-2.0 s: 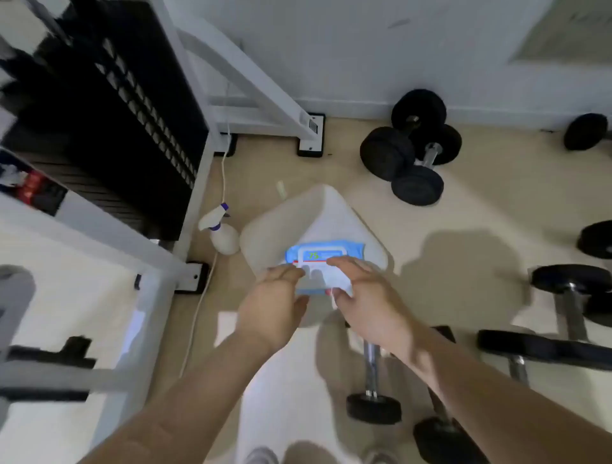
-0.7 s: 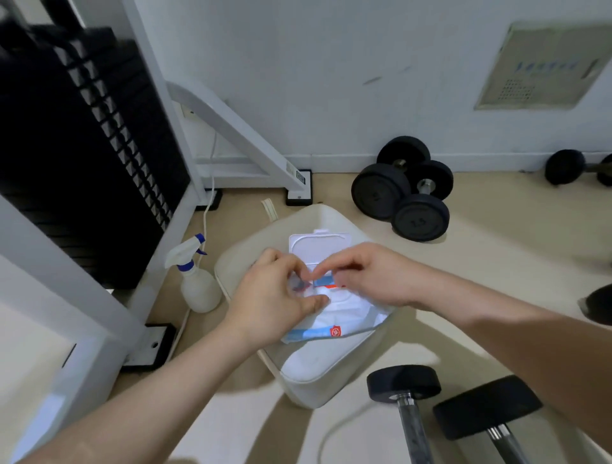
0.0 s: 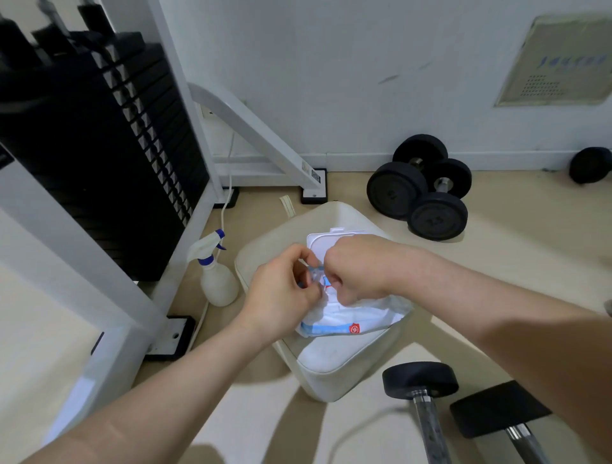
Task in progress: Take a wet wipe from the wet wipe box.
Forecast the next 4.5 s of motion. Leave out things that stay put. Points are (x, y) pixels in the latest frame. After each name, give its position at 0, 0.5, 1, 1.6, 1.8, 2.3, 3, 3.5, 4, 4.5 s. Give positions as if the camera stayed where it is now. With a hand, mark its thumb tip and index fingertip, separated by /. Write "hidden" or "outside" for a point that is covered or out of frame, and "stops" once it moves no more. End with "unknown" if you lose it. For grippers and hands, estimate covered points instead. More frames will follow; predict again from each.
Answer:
blue and white wet wipe pack: (352, 304) (343, 313) (340, 314) (345, 313) (343, 314) (339, 316) (331, 319) (332, 294) (322, 296) (336, 288)
white wet wipe: hidden (335, 282) (335, 276) (351, 260) (351, 268) (361, 251) (377, 262) (390, 270) (385, 273) (381, 275)
left hand: (315, 285)/(318, 269) (337, 285)/(325, 284) (337, 293)/(323, 289) (324, 290)/(331, 281) (334, 284)/(336, 281) (330, 291)/(310, 299) (303, 299)/(310, 287) (294, 266)/(303, 264) (309, 265)/(315, 261) (321, 296)/(339, 288)
right hand: (343, 285)/(349, 282) (345, 274)/(346, 280) (337, 266)/(337, 267) (367, 218)/(364, 220) (343, 232)/(345, 233) (389, 217)/(396, 218) (368, 304)/(317, 300) (394, 261)/(347, 269) (347, 306)/(311, 288) (384, 261)/(352, 258)

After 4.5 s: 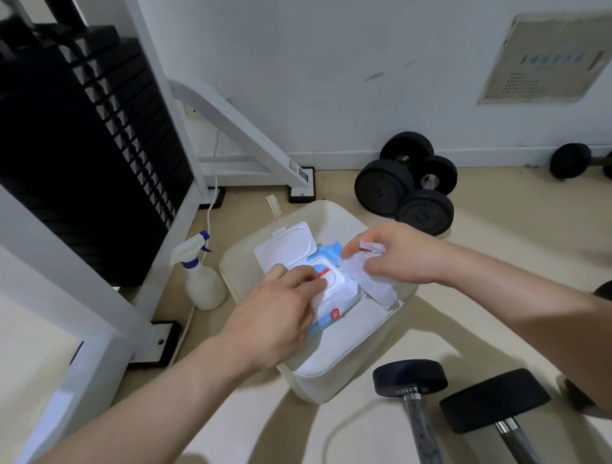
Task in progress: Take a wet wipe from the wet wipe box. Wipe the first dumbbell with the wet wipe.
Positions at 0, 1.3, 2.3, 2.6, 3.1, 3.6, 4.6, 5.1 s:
blue and white wet wipe pack: (323, 289) (294, 274) stops
white wet wipe: (368, 275) (420, 278) (500, 411) (472, 439) outside outside outside outside
small black dumbbell: (421, 429) (421, 429) (421, 429) (421, 429) (394, 460) outside outside outside
left hand: (307, 298)/(326, 288) (386, 258)/(363, 254) (478, 407)/(476, 411) outside outside outside outside outside
right hand: (371, 260)/(339, 257) (438, 293)/(428, 280) (505, 389)/(491, 356) (478, 423)/(448, 390) outside outside outside outside

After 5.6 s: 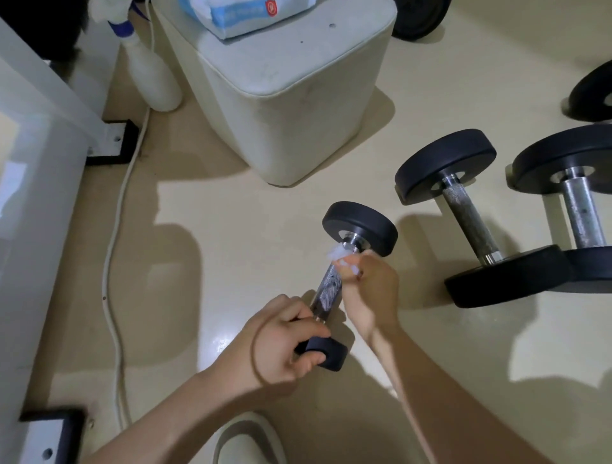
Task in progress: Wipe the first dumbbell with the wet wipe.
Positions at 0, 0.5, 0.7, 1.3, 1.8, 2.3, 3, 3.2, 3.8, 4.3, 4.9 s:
white wet wipe: (343, 255) (353, 254) (318, 280) (301, 260) (306, 272) (289, 243) (277, 233) (270, 281) (268, 290) (239, 249) (216, 278)
small black dumbbell: (332, 284) (341, 285) (329, 277) (301, 265) (304, 263) (289, 270) (270, 271) (265, 268) (251, 270) (225, 274) (201, 278)
left hand: (321, 355)/(330, 334) (334, 364)/(330, 330) (304, 340)/(310, 312) (288, 341)/(289, 305) (305, 353)/(317, 307) (260, 356)/(271, 331) (282, 354)/(267, 330) (272, 348)/(260, 323) (244, 354)/(244, 321) (243, 361)/(244, 321) (190, 373)/(203, 326)
right hand: (342, 263)/(332, 269) (368, 263)/(359, 277) (333, 280)/(325, 285) (312, 262)/(306, 268) (305, 283)/(312, 289) (278, 254)/(283, 257) (271, 241)/(273, 241) (258, 271)/(278, 284) (262, 290)/(250, 286) (236, 248)/(225, 247) (217, 272)/(205, 271)

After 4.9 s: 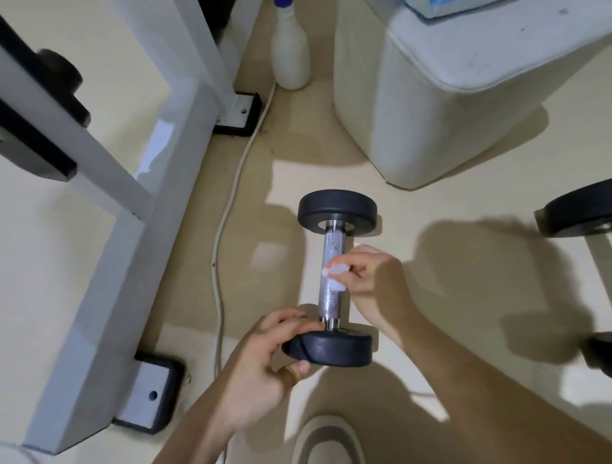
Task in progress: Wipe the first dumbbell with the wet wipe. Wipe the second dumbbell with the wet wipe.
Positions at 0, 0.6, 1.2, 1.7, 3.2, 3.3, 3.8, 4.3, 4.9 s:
white wet wipe: (336, 276) (326, 275) (307, 291) (308, 288) hidden hidden outside outside outside
small black dumbbell: (332, 276) (322, 276) (301, 273) (295, 275) (350, 271) stops
left hand: (303, 368)/(327, 325) (298, 382)/(320, 320) (288, 367)/(297, 322) (272, 364)/(284, 325) unknown
right hand: (335, 269)/(328, 266) (320, 275)/(315, 274) (305, 284)/(303, 290) (301, 288)/(310, 299) unknown

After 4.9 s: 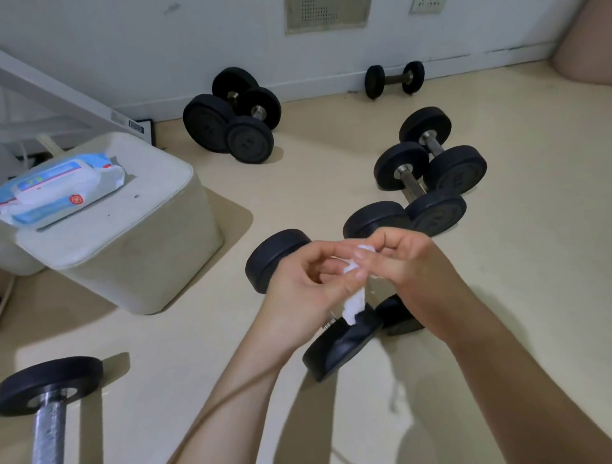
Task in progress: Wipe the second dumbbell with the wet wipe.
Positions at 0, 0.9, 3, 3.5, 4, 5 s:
white wet wipe: (356, 287) (369, 311) (279, 349) (289, 337) (302, 321) (294, 355)
medium black dumbbell: (316, 311) (308, 294) (272, 334) (285, 335) (293, 339) (295, 338)
left hand: (368, 272)/(361, 257) (359, 351)/(344, 321) (289, 389)/(253, 360) (310, 395)/(284, 360) (320, 403)/(288, 394) (314, 403)/(300, 367)
right hand: (351, 255)/(355, 262) (365, 324)/(360, 322) (297, 347)/(282, 349) (300, 335)/(294, 340) (315, 310)/(308, 314) (313, 351)/(305, 355)

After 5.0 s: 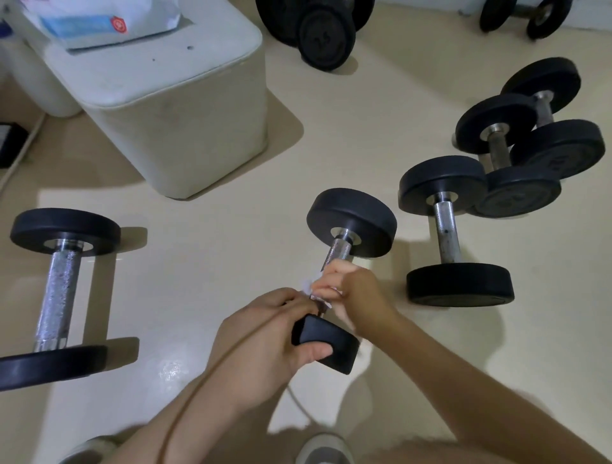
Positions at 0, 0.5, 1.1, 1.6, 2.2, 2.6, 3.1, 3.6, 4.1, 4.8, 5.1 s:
white wet wipe: (314, 288) (301, 278) (286, 265) (284, 234) (238, 230) (235, 250) (219, 228) (191, 267) (157, 223) (103, 217) (95, 262)
medium black dumbbell: (331, 273) (307, 263) (294, 256) (280, 254) (228, 247) (228, 248) (197, 243) (172, 245) (150, 253) (103, 252) (108, 248)
left hand: (334, 343)/(326, 303) (264, 318)/(294, 300) (282, 338)/(293, 314) (284, 342)/(278, 295) (199, 326)/(231, 285) (227, 299)/(234, 278) (213, 310)/(210, 279) (170, 296)/(171, 294) (158, 232)/(165, 230) (68, 277)/(86, 277) (77, 275)/(91, 278)

